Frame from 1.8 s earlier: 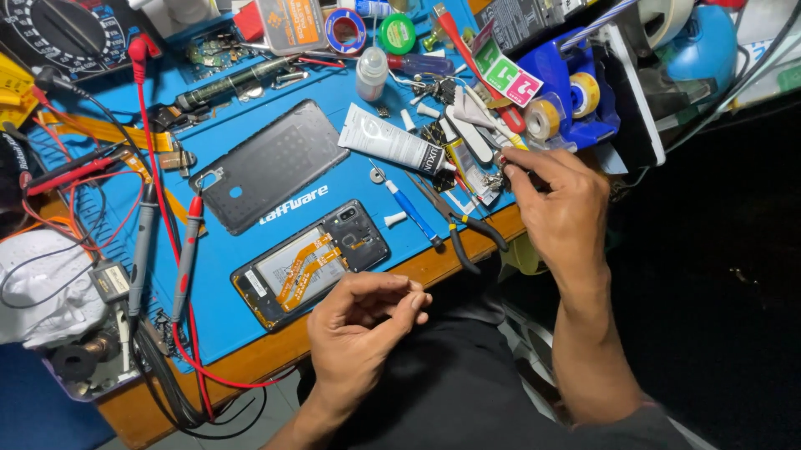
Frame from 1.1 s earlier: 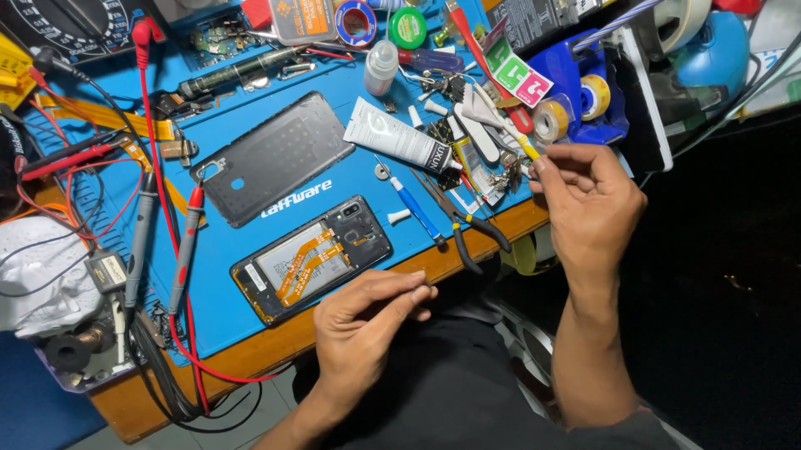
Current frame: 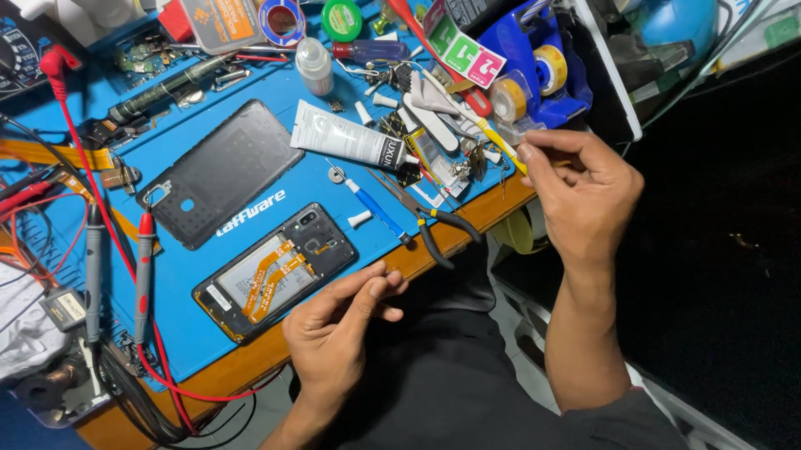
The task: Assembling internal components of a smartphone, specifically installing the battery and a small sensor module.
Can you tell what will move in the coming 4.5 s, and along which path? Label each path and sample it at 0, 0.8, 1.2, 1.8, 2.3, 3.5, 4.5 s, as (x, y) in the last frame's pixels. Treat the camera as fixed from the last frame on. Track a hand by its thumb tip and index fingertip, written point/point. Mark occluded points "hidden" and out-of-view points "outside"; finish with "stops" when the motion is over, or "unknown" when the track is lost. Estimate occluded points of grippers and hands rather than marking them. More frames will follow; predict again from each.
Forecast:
small white plastic cap: (359, 219) (359, 219) (359, 219) (374, 226) (414, 270) (421, 274) (419, 278)
tiny metal part: (377, 295) (375, 290) (360, 288) (337, 286) (388, 280) (400, 289) (404, 285)
left hand: (380, 286)/(385, 267) (380, 296)/(376, 283) (319, 309)/(330, 296) (344, 298)/(346, 276) (392, 294)/(388, 278) (402, 300)/(399, 285) (406, 296)/(403, 281)
right hand: (523, 142)/(529, 133) (469, 144)/(469, 133) (364, 171)/(352, 151) (369, 234)/(364, 222) (407, 276)/(396, 266) (418, 278)/(406, 268) (419, 285)/(407, 272)

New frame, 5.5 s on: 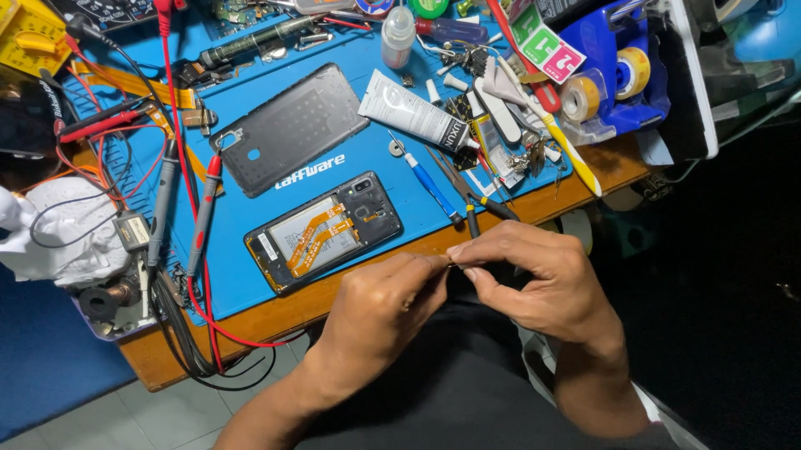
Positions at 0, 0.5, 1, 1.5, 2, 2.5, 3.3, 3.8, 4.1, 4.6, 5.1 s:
small white plastic cap: (470, 255) (472, 253) (456, 261) (451, 263) (455, 263) (466, 265) (465, 323) (455, 304) (459, 252) (451, 195) (447, 161)
left hand: (451, 280)/(449, 265) (458, 274)/(446, 231) (449, 270)/(441, 263) (445, 273)/(437, 267) (448, 277)/(446, 266) (457, 285)/(456, 264) (454, 335)/(455, 325) (440, 312)/(451, 310) (399, 233)/(419, 253) (455, 201)/(447, 185) (435, 153)/(442, 155)
right hand: (466, 271)/(453, 257) (472, 260)/(476, 245) (460, 273)/(467, 253) (456, 275)/(461, 254) (462, 271)/(458, 255) (478, 265)/(465, 263) (476, 318)/(456, 315) (461, 280)/(448, 282) (470, 240)/(452, 244) (466, 206)/(467, 195) (457, 177)/(458, 158)

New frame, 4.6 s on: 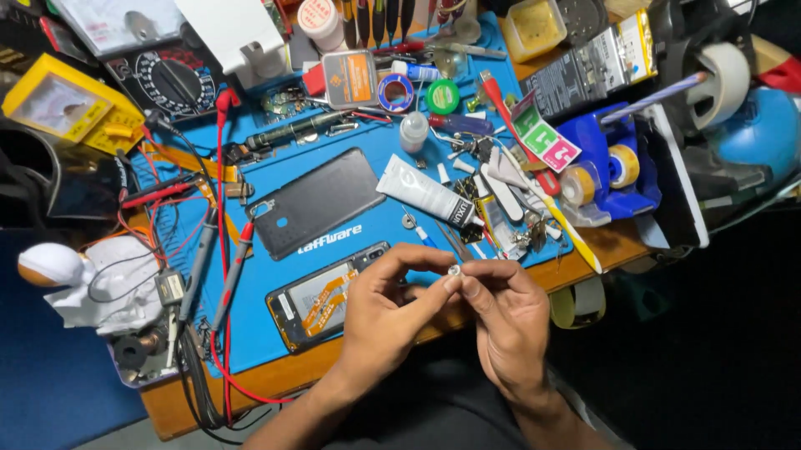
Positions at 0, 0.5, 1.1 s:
small white plastic cap: (454, 271) (451, 241) (427, 242)
left hand: (457, 279)/(450, 264) (441, 235)/(447, 235) (402, 220)/(406, 204)
right hand: (468, 281)/(469, 271) (460, 255)/(461, 239) (433, 253)/(431, 239)

